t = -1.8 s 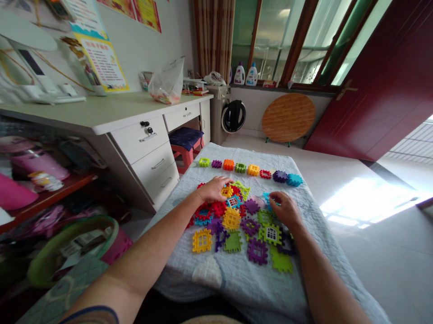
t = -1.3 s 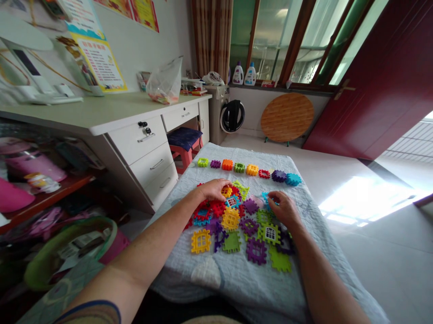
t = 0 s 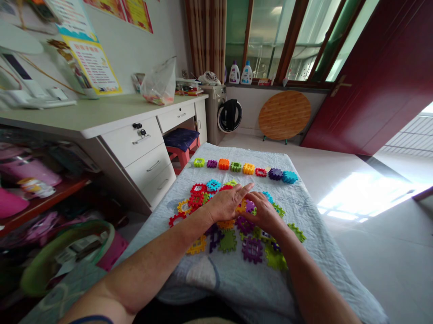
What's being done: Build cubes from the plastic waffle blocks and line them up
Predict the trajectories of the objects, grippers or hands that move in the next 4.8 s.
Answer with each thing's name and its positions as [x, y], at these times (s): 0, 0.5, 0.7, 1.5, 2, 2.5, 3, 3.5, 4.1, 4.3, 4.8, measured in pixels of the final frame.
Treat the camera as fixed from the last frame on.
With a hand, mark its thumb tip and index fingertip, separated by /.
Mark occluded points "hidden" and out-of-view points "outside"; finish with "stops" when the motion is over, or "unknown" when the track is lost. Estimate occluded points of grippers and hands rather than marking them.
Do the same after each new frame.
yellow waffle block: [241, 207] [240, 206] [240, 205] [240, 199] [233, 198] [225, 193] [248, 170] [249, 166] stops
left hand: [242, 213]/[253, 185] [240, 213]/[252, 185] [242, 213]/[252, 186] [240, 202]/[242, 192] [238, 197]/[234, 190] [229, 191]/[225, 187] [210, 184]/[209, 179] [206, 183]/[207, 178] [207, 184]/[210, 180] [207, 184]/[209, 180] [209, 187]/[212, 182]
right hand: [240, 212]/[240, 198] [242, 212]/[242, 201] [242, 212]/[244, 200] [242, 209]/[245, 196] [232, 203]/[230, 193] [224, 200]/[224, 193] [248, 176]/[248, 168] [249, 171]/[250, 163] [249, 172]/[249, 165] [249, 171]/[249, 162] [262, 197]/[259, 186]

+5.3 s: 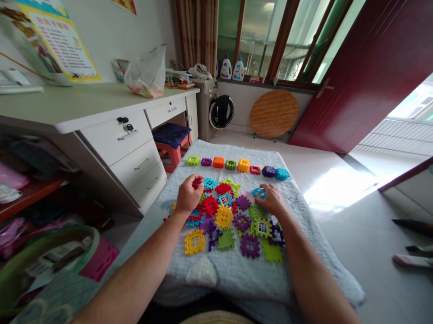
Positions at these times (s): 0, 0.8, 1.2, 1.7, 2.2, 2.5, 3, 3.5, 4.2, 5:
right hand: [257, 197]/[259, 187] [261, 192]/[262, 187] [263, 203]/[263, 196] [271, 199]/[270, 195] [267, 206]/[265, 201] [266, 197]/[266, 198] [260, 201]/[258, 195] [267, 206]/[257, 194] [255, 201]/[255, 193] [253, 204]/[253, 196]

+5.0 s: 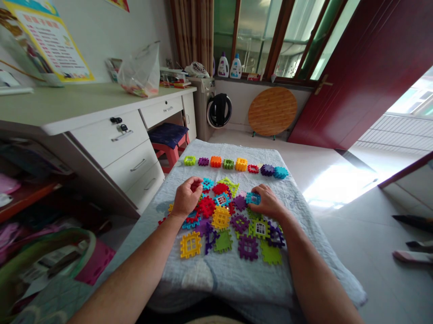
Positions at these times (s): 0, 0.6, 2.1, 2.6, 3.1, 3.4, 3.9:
light blue waffle blocks: [253, 199] [254, 194] [270, 184] [281, 170] stops
right hand: [251, 204]/[251, 195] [253, 201]/[252, 188] [269, 190]/[267, 179] [283, 175]/[281, 166] [282, 176]/[277, 167] [279, 176]/[276, 166] [278, 174]/[274, 167]

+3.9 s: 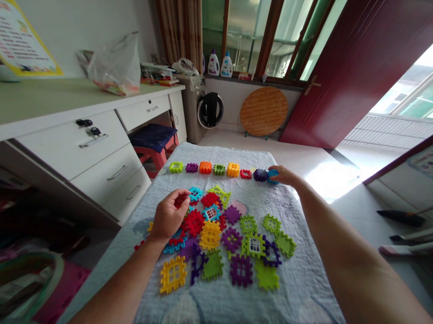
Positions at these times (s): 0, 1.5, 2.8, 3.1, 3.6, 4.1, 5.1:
green waffle blocks: [248, 224] [248, 224] [251, 211] [250, 211] [259, 207] [257, 209] [246, 211]
left hand: [190, 199]/[190, 195] [188, 199]/[189, 194] [188, 200]/[189, 195] [188, 200]/[190, 195] [188, 199]/[189, 195] [188, 199]/[189, 195] [222, 226]/[227, 207]
right hand: [271, 178]/[267, 171] [259, 204]/[258, 203] [251, 214]/[251, 213] [247, 218]/[247, 206] [257, 209]/[259, 198] [254, 216]/[257, 203] [246, 218]/[246, 196]

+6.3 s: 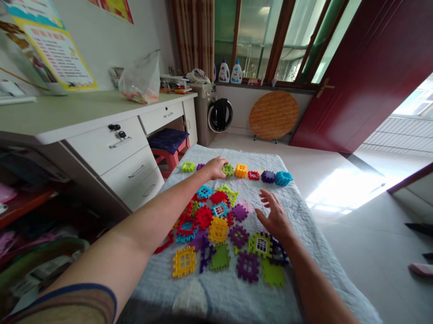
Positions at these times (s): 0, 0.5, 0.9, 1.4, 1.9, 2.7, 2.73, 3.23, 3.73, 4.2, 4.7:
left hand: [223, 176]/[229, 167] [224, 172]/[230, 165] [226, 175]/[230, 166] [228, 174]/[231, 158] [202, 195]/[205, 181] [195, 207]/[198, 195] [195, 206]/[199, 195] [194, 213]/[196, 201] [194, 213]/[201, 196] [210, 207]/[211, 193] unknown
right hand: [258, 209]/[259, 191] [262, 209]/[261, 191] [262, 209]/[261, 192] [263, 208]/[263, 192] [265, 209]/[261, 200] stops

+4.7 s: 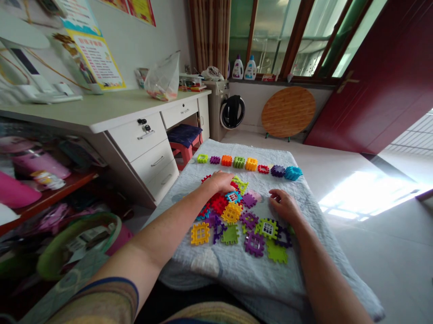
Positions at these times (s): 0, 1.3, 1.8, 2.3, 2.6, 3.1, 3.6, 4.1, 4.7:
solid red waffle block: hidden [212, 187] [214, 190] [214, 190] [217, 185] [221, 183] [241, 197] [250, 202] [250, 203]
right hand: [272, 200]/[268, 194] [271, 200]/[268, 195] [271, 200]/[268, 195] [271, 200]/[267, 195] [271, 200]/[267, 195] [271, 201]/[267, 195] [259, 208]/[255, 192] [254, 209]/[252, 191] [252, 211]/[247, 196]

